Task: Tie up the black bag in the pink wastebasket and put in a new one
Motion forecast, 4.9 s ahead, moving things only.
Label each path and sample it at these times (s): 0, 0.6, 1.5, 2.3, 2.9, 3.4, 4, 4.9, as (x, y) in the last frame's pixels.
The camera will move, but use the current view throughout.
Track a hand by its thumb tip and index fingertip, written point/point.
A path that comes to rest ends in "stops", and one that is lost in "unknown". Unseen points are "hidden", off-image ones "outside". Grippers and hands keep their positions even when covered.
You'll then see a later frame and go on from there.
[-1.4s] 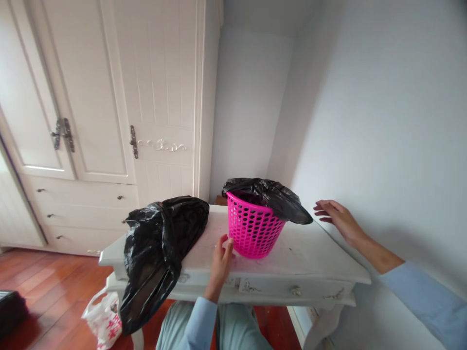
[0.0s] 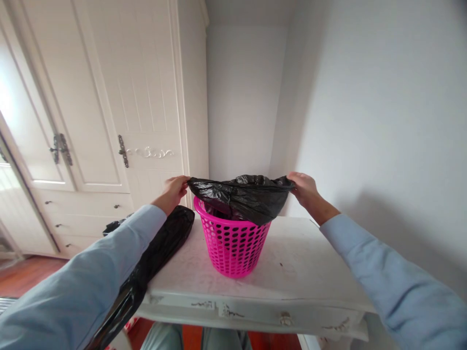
black trash bag: (244, 198) (240, 193) (237, 189) (232, 199) (234, 202) (230, 201) stops
left hand: (191, 179)/(187, 179) (193, 160)/(189, 156) (174, 176)/(170, 176) (170, 182)/(170, 193) (166, 189)/(165, 189) (135, 203)/(149, 193) (161, 186)/(161, 182) (160, 200)/(172, 188)

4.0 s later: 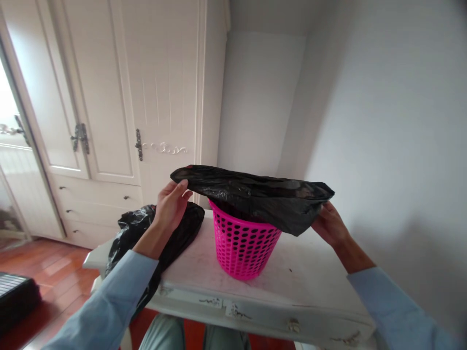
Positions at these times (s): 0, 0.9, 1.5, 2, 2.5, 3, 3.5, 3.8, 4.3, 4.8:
black trash bag: (254, 197) (252, 199) (253, 202) (258, 200) (253, 204) (252, 208) (251, 212) stops
left hand: (188, 180)/(188, 177) (189, 193)/(197, 184) (188, 172)/(199, 177) (225, 159)/(230, 159) (231, 157)/(231, 166) (250, 194)/(248, 191) (246, 191)/(248, 187) (255, 191)/(254, 188) (249, 173)/(244, 185) (245, 177)/(247, 182)
right hand: (314, 205)/(311, 197) (328, 205)/(312, 196) (319, 189)/(313, 191) (293, 163)/(286, 169) (252, 186)/(256, 190) (255, 174)/(257, 178) (246, 176)/(248, 176) (245, 181)/(248, 169) (247, 175)/(250, 176) (247, 177)/(250, 178)

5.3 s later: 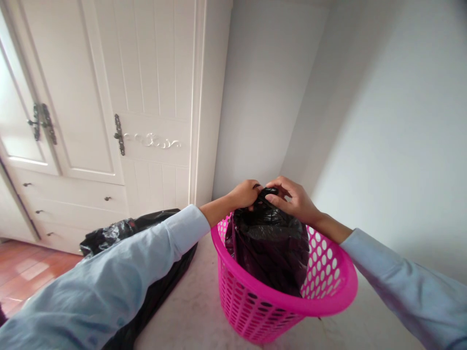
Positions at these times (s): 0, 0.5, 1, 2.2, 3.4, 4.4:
right hand: (266, 197)/(265, 189) (266, 199)/(265, 190) (268, 199)/(262, 198) (266, 198)/(266, 199) (273, 189)/(266, 187) (276, 179)/(276, 179)

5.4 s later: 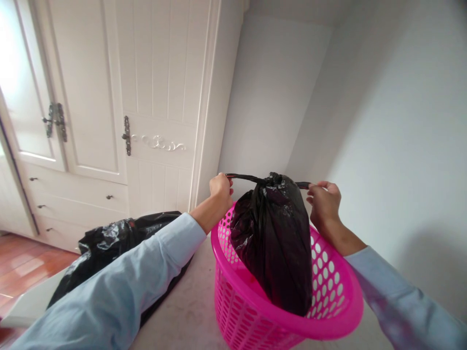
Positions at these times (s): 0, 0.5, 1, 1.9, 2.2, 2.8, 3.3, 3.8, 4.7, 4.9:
black trash bag: (274, 240) (273, 239) (272, 240) (258, 261) (263, 263) (262, 266) (268, 270) (250, 271) (427, 144) outside
pink perforated wastebasket: (266, 315) (266, 315) (266, 315) (266, 315) (266, 315) (266, 315) (264, 317) (261, 314) (266, 303) (263, 302)
left hand: (224, 178)/(227, 176) (223, 180)/(218, 177) (223, 178)/(216, 177) (270, 183)/(267, 196) (268, 190)/(267, 185) (271, 190)/(261, 183) (257, 238)/(256, 243) (264, 288)/(234, 306) (259, 278)/(239, 307) (265, 282)/(243, 306)
right hand: (308, 186)/(317, 184) (313, 186)/(324, 185) (316, 188)/(328, 187) (273, 198)/(274, 177) (269, 202)/(261, 191) (271, 201)/(266, 200) (267, 202)/(263, 201) (272, 190)/(271, 192) outside outside

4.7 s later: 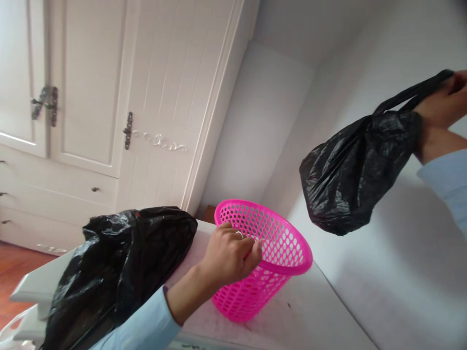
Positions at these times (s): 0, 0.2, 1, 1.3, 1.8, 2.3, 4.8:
black trash bag: (358, 170) (385, 214) (347, 280) (328, 286) (341, 333) stops
black trash bag: (117, 270) (117, 270) (117, 270) (117, 270) (117, 270) (129, 271) (288, 184)
left hand: (259, 241)/(245, 261) (263, 243)/(247, 261) (261, 270)/(271, 251) (256, 275)/(267, 250) (207, 280)/(217, 256) (86, 346)/(75, 315) (252, 152)/(255, 147)
right hand: (445, 79)/(441, 82) (428, 119)/(430, 113) (382, 218)/(379, 216) (353, 231)/(351, 231) (333, 265)/(332, 258) (285, 299)/(282, 288) unknown

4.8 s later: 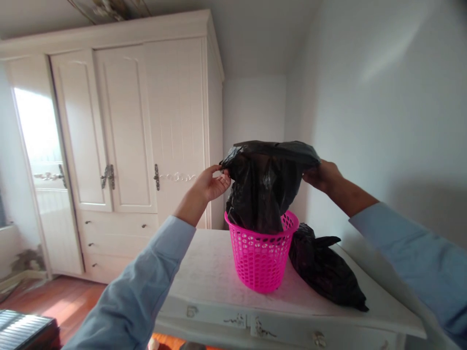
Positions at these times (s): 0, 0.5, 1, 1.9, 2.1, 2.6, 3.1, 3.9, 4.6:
black trash bag: (264, 180) (263, 213) (265, 223) (266, 223) (264, 224) (263, 222) (264, 223) (265, 232) (265, 222)
pink perforated wastebasket: (260, 255) (260, 255) (260, 255) (260, 255) (260, 255) (260, 255) (260, 255) (260, 255) (272, 276)
left hand: (224, 169)/(225, 165) (225, 206)/(220, 206) (218, 218)/(220, 226) (234, 245)/(236, 247) (236, 243)/(237, 247) (246, 238)/(250, 249) (248, 246)/(246, 257) (237, 265)/(232, 265) (277, 250)/(271, 231)

